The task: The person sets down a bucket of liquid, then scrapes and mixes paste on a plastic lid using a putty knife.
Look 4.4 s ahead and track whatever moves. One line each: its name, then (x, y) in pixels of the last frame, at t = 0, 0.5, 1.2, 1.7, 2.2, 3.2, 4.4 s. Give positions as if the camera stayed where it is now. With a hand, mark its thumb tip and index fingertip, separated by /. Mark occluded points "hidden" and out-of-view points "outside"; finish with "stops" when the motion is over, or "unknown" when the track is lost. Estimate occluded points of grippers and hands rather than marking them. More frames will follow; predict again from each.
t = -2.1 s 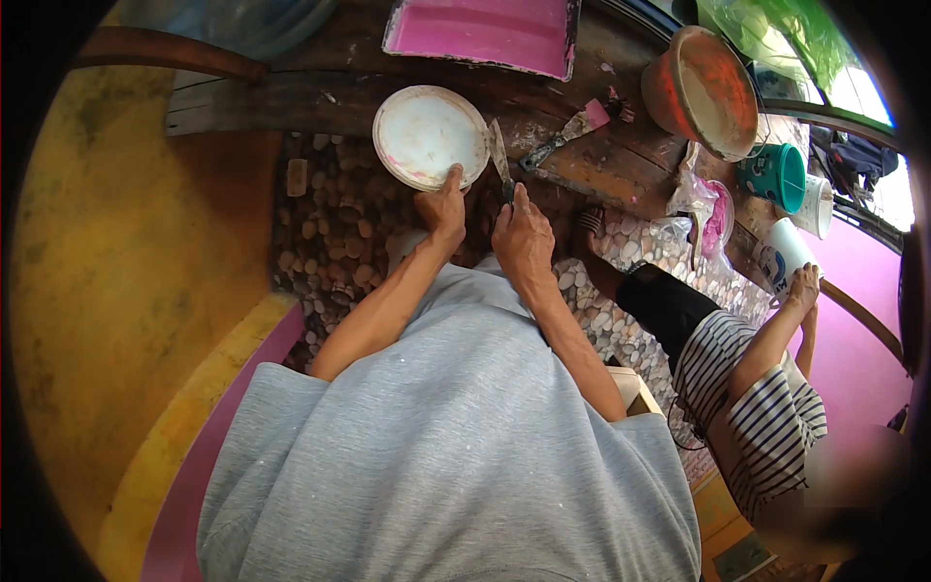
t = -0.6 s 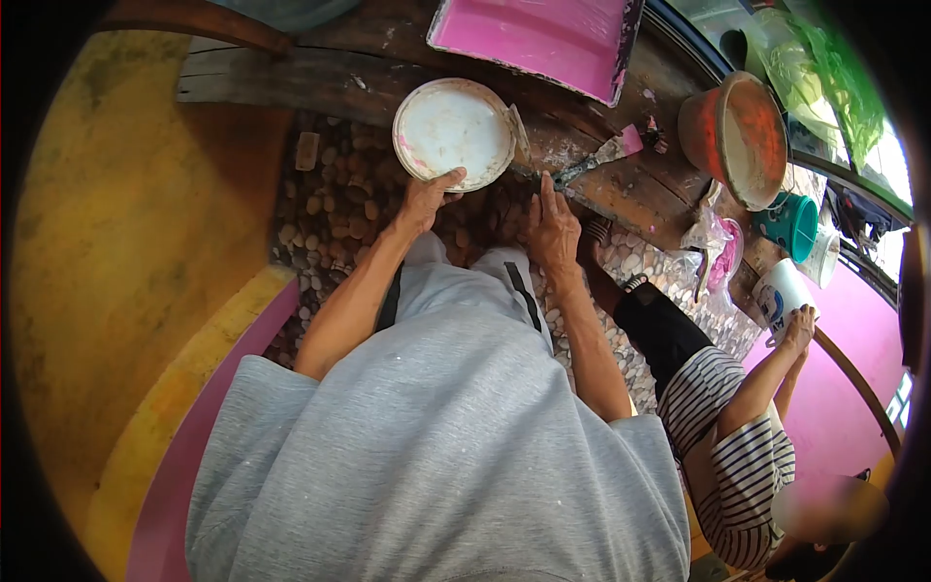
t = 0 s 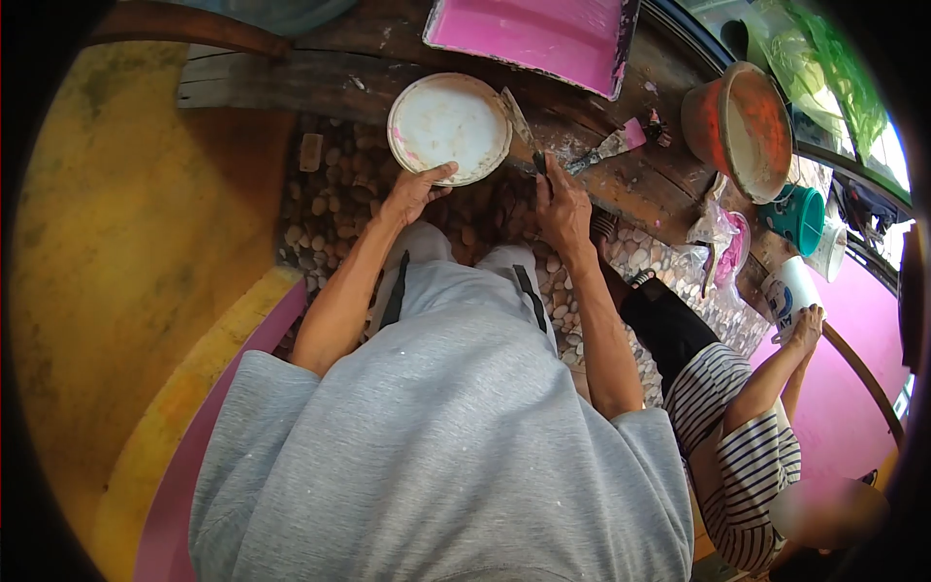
round white plastic lid: (449, 129) (455, 124) (447, 119) (449, 119) (449, 118) (432, 110) (438, 111)
black-handled putty knife with white paste: (525, 134) (523, 161) (516, 144) (521, 149) (522, 184) (493, 165) (436, 158)
left hand: (454, 164)/(448, 154) (474, 150)/(467, 148) (470, 147)/(458, 142) (467, 151)/(453, 144) (433, 140)/(448, 145) (430, 168)/(422, 144) (438, 172)/(426, 151)
right hand: (541, 177)/(550, 150) (516, 210)/(538, 185) (519, 194)/(535, 170) (526, 204)/(538, 183) (534, 232)/(537, 217) (525, 204)/(529, 193) (460, 203)/(456, 193)

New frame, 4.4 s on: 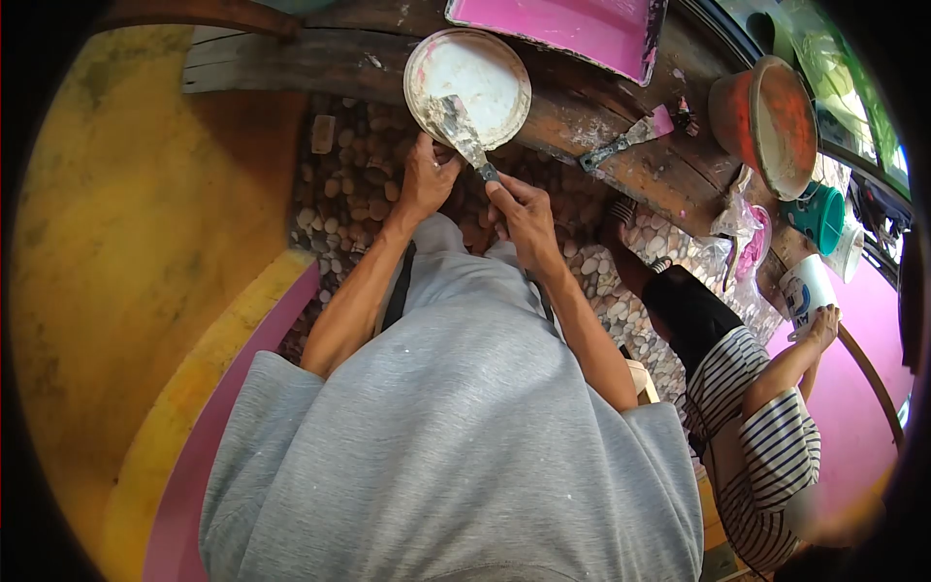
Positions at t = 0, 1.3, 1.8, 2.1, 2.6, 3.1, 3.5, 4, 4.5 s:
black-handled putty knife with white paste: (465, 138) (479, 126) (487, 107) (596, 160) (740, 272) (735, 239) (745, 252) (746, 268) (643, 193)
left hand: (466, 153)/(453, 131) (473, 150)/(461, 129) (465, 149)/(455, 128) (449, 146)/(445, 136) (695, 214)/(695, 205) (735, 217)/(729, 210) (740, 214)/(733, 211) (740, 207)/(737, 205) (568, 194)/(561, 197)
right hand: (492, 186)/(486, 176) (504, 173)/(500, 163) (502, 151)/(493, 141) (594, 215)/(585, 197) (715, 294)/(717, 284) (720, 258)/(725, 255) (738, 271)/(742, 261) (738, 298)/(736, 285) (666, 247)/(657, 230)

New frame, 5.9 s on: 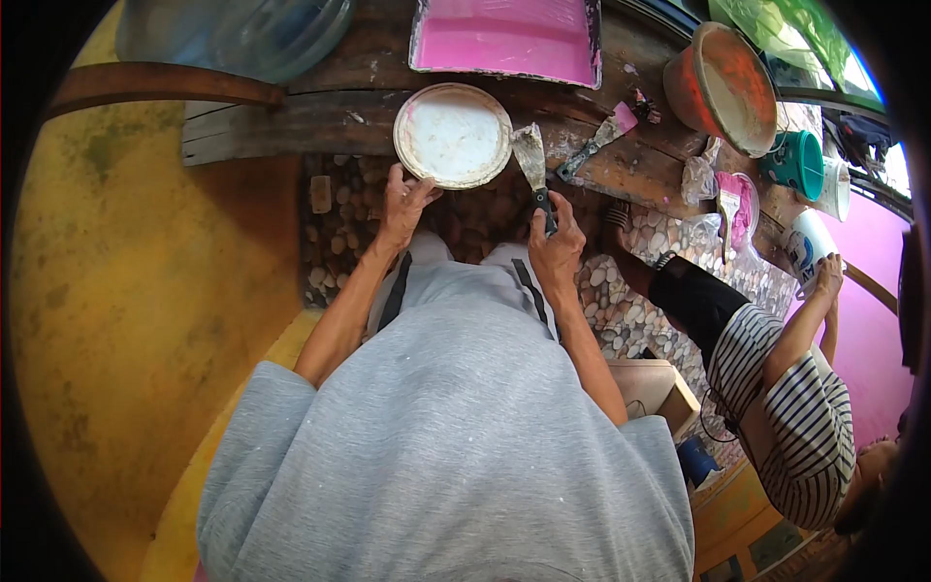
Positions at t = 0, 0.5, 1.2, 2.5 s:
round white plastic lid: (452, 135) (454, 145) (457, 157) (454, 160)
black-handled putty knife with white paste: (534, 169) (531, 159) (516, 155) (493, 146)
right hand: (543, 213)/(553, 192) (540, 201)/(548, 180) (530, 199)/(537, 176) (509, 186)/(511, 165)

